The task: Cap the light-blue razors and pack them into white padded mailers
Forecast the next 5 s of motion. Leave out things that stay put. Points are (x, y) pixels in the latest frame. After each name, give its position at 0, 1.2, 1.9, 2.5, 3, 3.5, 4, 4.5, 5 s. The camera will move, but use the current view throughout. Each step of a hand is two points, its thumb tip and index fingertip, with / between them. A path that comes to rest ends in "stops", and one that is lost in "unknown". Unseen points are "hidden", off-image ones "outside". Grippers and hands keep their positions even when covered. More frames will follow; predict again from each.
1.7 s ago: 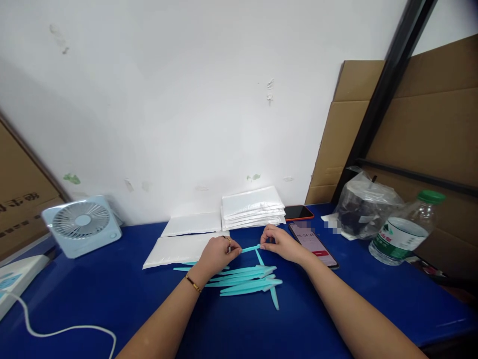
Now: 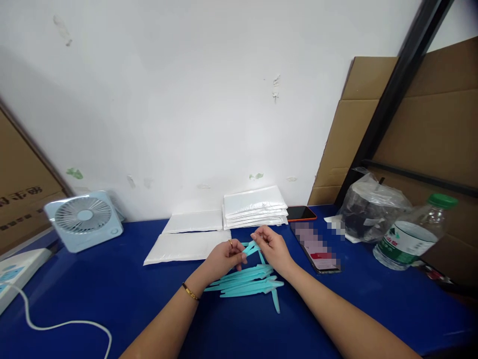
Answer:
light-blue razor: (245, 252) (249, 246) (250, 244) hidden hidden hidden hidden hidden hidden
light-blue razor: hidden hidden hidden (251, 270) (242, 250) hidden hidden hidden hidden
light-blue razor: hidden hidden hidden hidden hidden hidden (253, 276) (247, 252) hidden
light-blue razor: hidden hidden hidden hidden hidden hidden hidden (236, 278) (249, 267)
left hand: (247, 255)/(243, 253) (236, 245)/(233, 255) (235, 243)/(235, 246) (247, 264)/(245, 261) (238, 255)/(238, 251) (244, 260)/(240, 261) (245, 275)/(240, 271) (240, 255)/(235, 253) (244, 267)/(239, 268)
right hand: (254, 237)/(255, 239) (263, 232)/(265, 235) (270, 232)/(272, 237) (267, 272)/(269, 267) (270, 245)/(272, 245) (262, 262)/(268, 262) (270, 269)/(275, 268) (272, 247)/(276, 249) (260, 266)/(265, 268)

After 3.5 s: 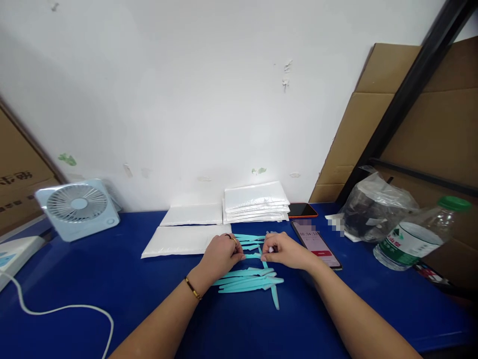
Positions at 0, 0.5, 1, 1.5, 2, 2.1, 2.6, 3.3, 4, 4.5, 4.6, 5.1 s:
light-blue razor: hidden (253, 271) (247, 247) hidden hidden hidden hidden hidden hidden hidden hidden hidden
light-blue razor: hidden hidden (235, 272) (249, 262) hidden hidden hidden hidden hidden hidden hidden hidden
light-blue razor: hidden hidden hidden hidden (244, 278) (244, 277) (243, 256) hidden hidden hidden hidden hidden
light-blue razor: hidden hidden hidden hidden hidden hidden hidden (248, 285) (241, 257) hidden hidden hidden
light-blue razor: hidden hidden hidden hidden hidden hidden (255, 303) (255, 303) (255, 303) (262, 290) (260, 275) (246, 258)
left hand: (243, 255)/(240, 256) (245, 270)/(239, 266) (240, 250)/(234, 247) (244, 262)/(238, 263) (239, 280)/(235, 274) (237, 282)/(235, 278) (240, 252)/(236, 250) (238, 257)/(233, 254) (237, 256)/(232, 252) (248, 294)/(243, 289) (245, 280)/(240, 277) (238, 258)/(236, 248)
right hand: (263, 258)/(268, 258) (270, 265)/(275, 264) (273, 244)/(277, 245) (260, 262)/(265, 264) (267, 248)/(267, 252) (263, 258)/(264, 259) (273, 245)/(275, 246) (275, 245)/(278, 247) (275, 249)/(279, 252) (277, 270)/(279, 270) (277, 279)/(278, 276) (278, 269)/(271, 264)

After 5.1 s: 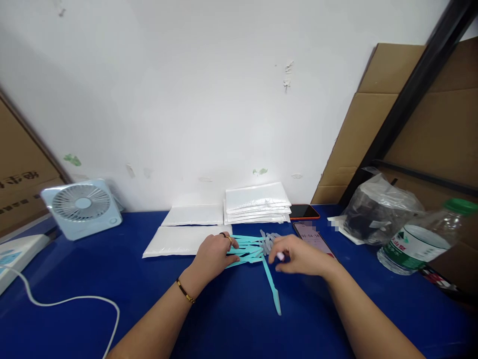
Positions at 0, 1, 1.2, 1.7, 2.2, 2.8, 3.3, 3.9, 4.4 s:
white padded mailer: (187, 240) (187, 240) (187, 240) (187, 240) (187, 240) (187, 240) (176, 241) (180, 245) (180, 245)
light-blue razor: (272, 284) (251, 237) (250, 238) (249, 235) (248, 235) hidden hidden hidden hidden
left hand: (238, 259)/(237, 249) (243, 243)/(248, 255) (240, 242)/(241, 251) (236, 239)/(239, 243) (236, 238)/(237, 239) (218, 243)/(222, 235) (236, 266)/(234, 227) (270, 314)/(264, 262) (240, 263)/(240, 260)
right hand: (279, 271)/(271, 265) (285, 222)/(288, 220) (288, 219)/(291, 215) (275, 227)/(277, 230) (270, 234)/(272, 232) (263, 264)/(263, 264) (310, 270)/(304, 266) (266, 236)/(267, 238) (275, 232)/(275, 229)

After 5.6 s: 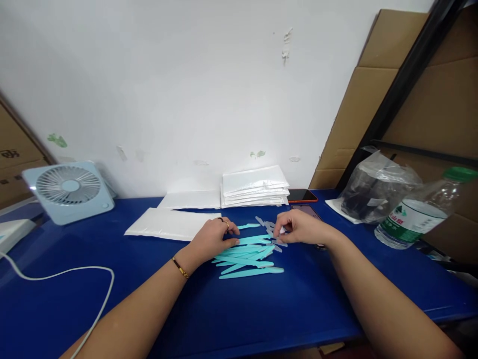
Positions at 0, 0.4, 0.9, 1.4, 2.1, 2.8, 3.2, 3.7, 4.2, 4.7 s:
light-blue razor: (250, 239) (247, 238) (246, 231) (245, 230) (254, 235) (241, 235) (239, 232) (244, 229) stops
left hand: (238, 240)/(238, 235) (234, 239)/(231, 242) (231, 233)/(229, 235) (230, 232)/(228, 234) (243, 240)/(244, 239) (226, 233)/(224, 238) (225, 231)/(224, 234) (235, 241)/(233, 244) (224, 239)/(228, 243) (224, 238)/(227, 242)
right hand: (279, 242)/(275, 238) (281, 242)/(276, 242) (276, 234)/(274, 235) (273, 232)/(271, 233) (284, 239)/(282, 241) (275, 232)/(272, 236) (263, 228)/(258, 232) (273, 229)/(267, 229) (274, 235)/(273, 235) (271, 236)/(269, 237)

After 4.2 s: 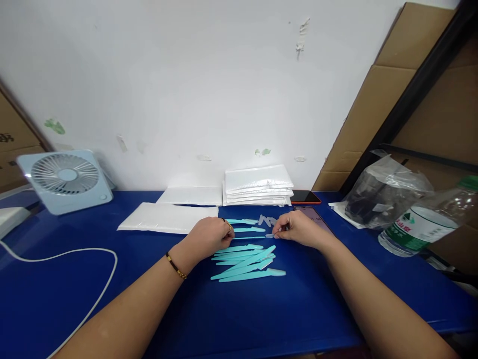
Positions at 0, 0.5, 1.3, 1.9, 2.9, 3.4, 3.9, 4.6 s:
light-blue razor: hidden hidden hidden (244, 244) (248, 234) hidden hidden hidden
light-blue razor: hidden hidden hidden hidden (257, 251) (252, 239) (249, 237) hidden
clear razor cap: (270, 235) (267, 237) (257, 233) hidden hidden hidden hidden hidden
clear razor cap: hidden hidden hidden (282, 235) (276, 235) (274, 236) (260, 236) hidden
left hand: (225, 237)/(228, 242) (225, 237)/(228, 241) (227, 232)/(227, 237) (233, 242)/(229, 245) (251, 267)/(248, 255) (238, 240)/(234, 247) (237, 237)/(233, 244) (242, 248)/(238, 251)
right hand: (276, 236)/(275, 236) (274, 237)/(271, 238) (265, 233)/(262, 235) (287, 237)/(287, 237) (293, 221)/(290, 221) (279, 236)/(279, 235) (264, 237)/(264, 239) (292, 227)/(290, 227)

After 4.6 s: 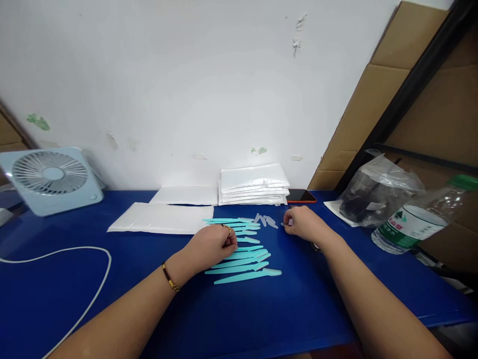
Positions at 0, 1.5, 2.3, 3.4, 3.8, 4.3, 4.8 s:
light-blue razor: hidden (239, 256) (245, 244) (243, 239) hidden hidden hidden
light-blue razor: hidden hidden (243, 254) (247, 250) (243, 243) (243, 242) (244, 239)
clear razor cap: hidden (271, 223) (264, 241) hidden hidden hidden hidden
clear razor cap: hidden hidden (261, 221) (267, 222) (263, 239) (256, 240) hidden
left hand: (237, 248)/(233, 251) (231, 233)/(234, 232) (235, 242)/(230, 248) (233, 253)/(233, 253) (224, 244)/(225, 251) (228, 242)/(225, 248) (241, 261)/(239, 258)
right hand: (288, 226)/(286, 226) (271, 219)/(266, 220) (270, 244)/(271, 238) (275, 228)/(268, 227) (274, 240)/(267, 237) (263, 242)/(259, 242) (274, 215)/(268, 215)

